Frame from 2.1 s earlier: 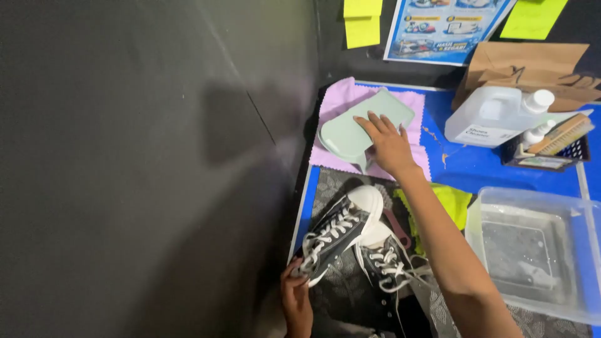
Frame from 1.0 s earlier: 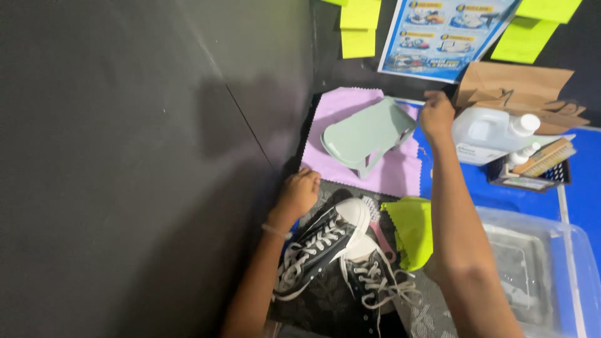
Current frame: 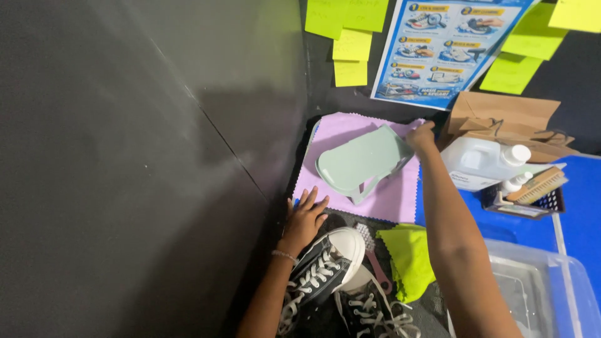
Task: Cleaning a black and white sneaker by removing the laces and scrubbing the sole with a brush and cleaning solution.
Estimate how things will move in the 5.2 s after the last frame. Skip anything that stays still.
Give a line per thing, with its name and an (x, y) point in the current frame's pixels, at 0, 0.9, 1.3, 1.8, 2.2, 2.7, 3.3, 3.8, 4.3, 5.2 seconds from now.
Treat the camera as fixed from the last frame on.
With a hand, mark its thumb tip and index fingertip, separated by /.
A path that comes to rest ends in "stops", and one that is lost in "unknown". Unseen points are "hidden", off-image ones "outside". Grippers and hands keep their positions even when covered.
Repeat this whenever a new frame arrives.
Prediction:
black and white sneaker: (321, 272) (328, 261) (317, 265) (312, 285) (312, 285) (312, 285) (317, 277) (317, 280) (346, 299) (393, 317)
black and white sneaker: (368, 308) (374, 335) outside outside (383, 335) outside outside outside (423, 333) (319, 211)
lilac cloth: (360, 171) (363, 187) stops
left hand: (326, 216)/(330, 198) (313, 311)/(304, 255) (319, 311)/(293, 264) outside/(383, 333) outside/(365, 335) outside outside/(302, 308) outside outside outside
right hand: (411, 133)/(427, 127) outside/(393, 332) outside/(406, 314) outside outside outside outside outside outside (295, 241)/(310, 235)

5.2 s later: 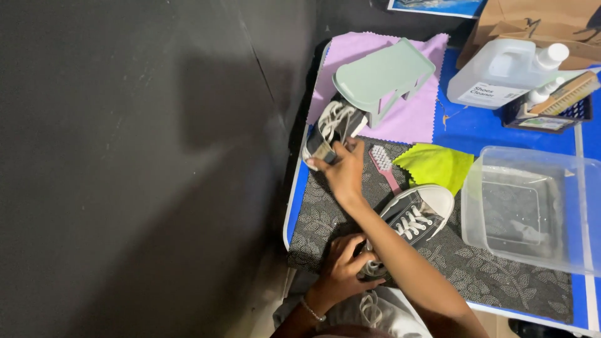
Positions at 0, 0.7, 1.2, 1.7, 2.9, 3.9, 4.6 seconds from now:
black and white sneaker: (410, 223) (412, 222) (399, 232) (399, 230) (400, 226) (404, 225) (397, 232)
black and white sneaker: (334, 130) (345, 107) (349, 112) stops
pink scrub brush: (385, 167) (385, 167) (384, 161) (380, 164) (371, 172) stops
white shoelace: (409, 224) (409, 224) (409, 224) (409, 224) (408, 222) (403, 243) (411, 227)
left hand: (386, 282)/(374, 261) (383, 277)/(372, 261) (381, 271)/(371, 272) (383, 274)/(378, 258) (365, 205)/(378, 191) (374, 233)/(394, 226) (393, 243)/(398, 241)
right hand: (311, 162)/(326, 156) (334, 127)/(348, 109) (382, 176)/(397, 169) (385, 179)/(387, 177) (378, 264)/(377, 249) outside (399, 274)/(416, 263)

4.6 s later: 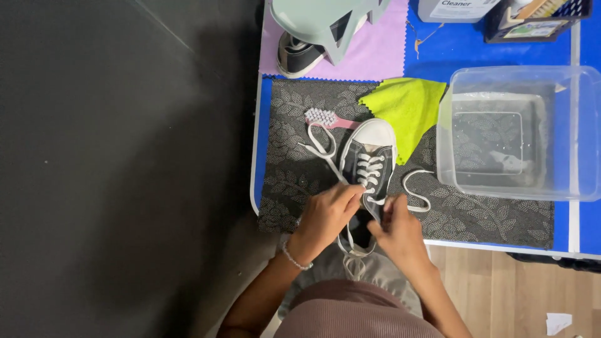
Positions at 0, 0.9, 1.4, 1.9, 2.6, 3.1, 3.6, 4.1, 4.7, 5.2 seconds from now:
black and white sneaker: (367, 183) (368, 181) (367, 179) (370, 181) (371, 182) (373, 181) (355, 181) (350, 185) stops
white shoelace: (368, 178) (369, 188) (362, 187) (366, 191) (382, 196) (382, 201) (366, 193) (350, 188) (345, 194) (328, 193)
left hand: (359, 196)/(364, 193) (347, 197)/(335, 194) (347, 198)/(338, 198) (354, 202)/(346, 201) (348, 200)/(352, 183) (355, 199)/(362, 196) (345, 199)/(340, 204) (340, 186)/(330, 198) (333, 213)/(339, 208) (268, 199)/(275, 209)
right hand: (372, 224)/(389, 212) (397, 190)/(403, 195) (363, 206)/(362, 208) (388, 207)/(382, 211) (510, 205)/(501, 207) (401, 203)/(403, 206) (393, 184)/(392, 192) (376, 222)/(387, 216) (389, 213)/(396, 208) (390, 213)/(395, 206)

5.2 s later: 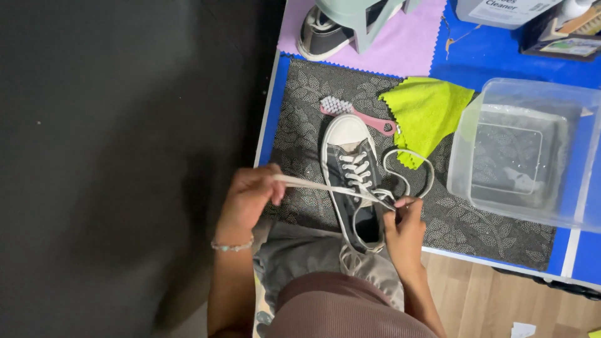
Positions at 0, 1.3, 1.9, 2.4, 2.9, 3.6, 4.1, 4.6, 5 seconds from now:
white shoelace: (343, 188) (351, 168) (358, 170) (353, 176) (346, 177) (328, 180) (295, 174) (331, 162) (331, 165)
left hand: (275, 185)/(281, 196) (362, 194)/(356, 158) (366, 188)/(374, 182) (331, 180)/(335, 176) (295, 170)/(302, 176) (276, 185)/(278, 191) (231, 159)/(244, 152) (333, 167)/(313, 160) (371, 223)/(345, 206)
right hand: (394, 213)/(400, 207) (368, 192)/(374, 183) (381, 189)/(385, 187) (389, 189)/(395, 187) (391, 189)/(395, 189) (390, 189)/(396, 190) (388, 189)/(393, 189) (363, 196)/(360, 181) (365, 186)/(367, 183)

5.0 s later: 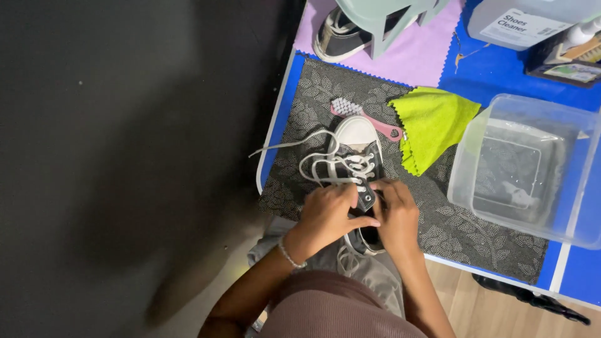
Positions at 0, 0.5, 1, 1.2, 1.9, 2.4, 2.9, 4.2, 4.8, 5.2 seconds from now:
white shoelace: (338, 166) (352, 177) (346, 175) (344, 172) (359, 178) (342, 174) (321, 162) (371, 185) (363, 174) (354, 173)
left hand: (374, 225)/(350, 207) (353, 211)/(342, 213) (341, 190)/(340, 183) (343, 182)/(337, 188) (344, 182)/(341, 174) (317, 177)/(316, 179) (372, 222)/(379, 186) (354, 188)/(361, 175) (355, 182)/(356, 181) (336, 161)/(342, 164)
right hand: (370, 190)/(372, 187) (402, 176)/(407, 168) (366, 200)/(371, 188) (367, 196)/(369, 197) (419, 187)/(415, 192) (365, 204)/(369, 198) (383, 199)/(388, 196) (393, 225)/(413, 204) (376, 213)/(384, 200) (388, 211)/(376, 210)

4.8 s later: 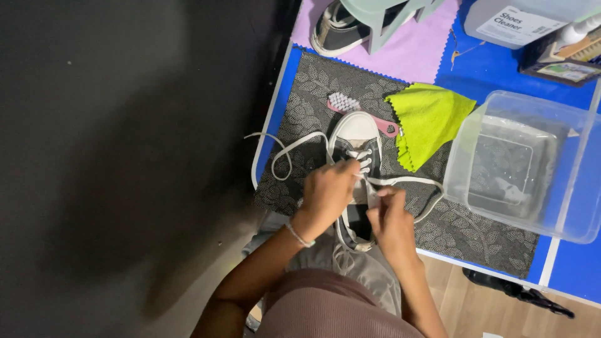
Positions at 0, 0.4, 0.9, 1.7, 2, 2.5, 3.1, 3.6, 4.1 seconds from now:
white shoelace: (362, 169) (353, 168) (347, 168) (318, 155) (342, 164) (322, 148) (351, 171) (344, 171) (345, 172)
left hand: (354, 177)/(355, 176) (335, 155)/(341, 158) (330, 172)/(342, 173) (267, 112)/(297, 123) (362, 143)/(338, 139) (360, 210)/(341, 190) (337, 204)/(327, 212) (338, 201)/(329, 210) (340, 204)/(331, 207)
right hand: (375, 208)/(382, 196) (386, 206)/(375, 205) (385, 204)/(373, 202) (384, 204)/(370, 201) (370, 194)/(371, 184) (359, 187)/(359, 178) (404, 177)/(414, 167) (373, 182)/(372, 184) (382, 188)/(377, 177)

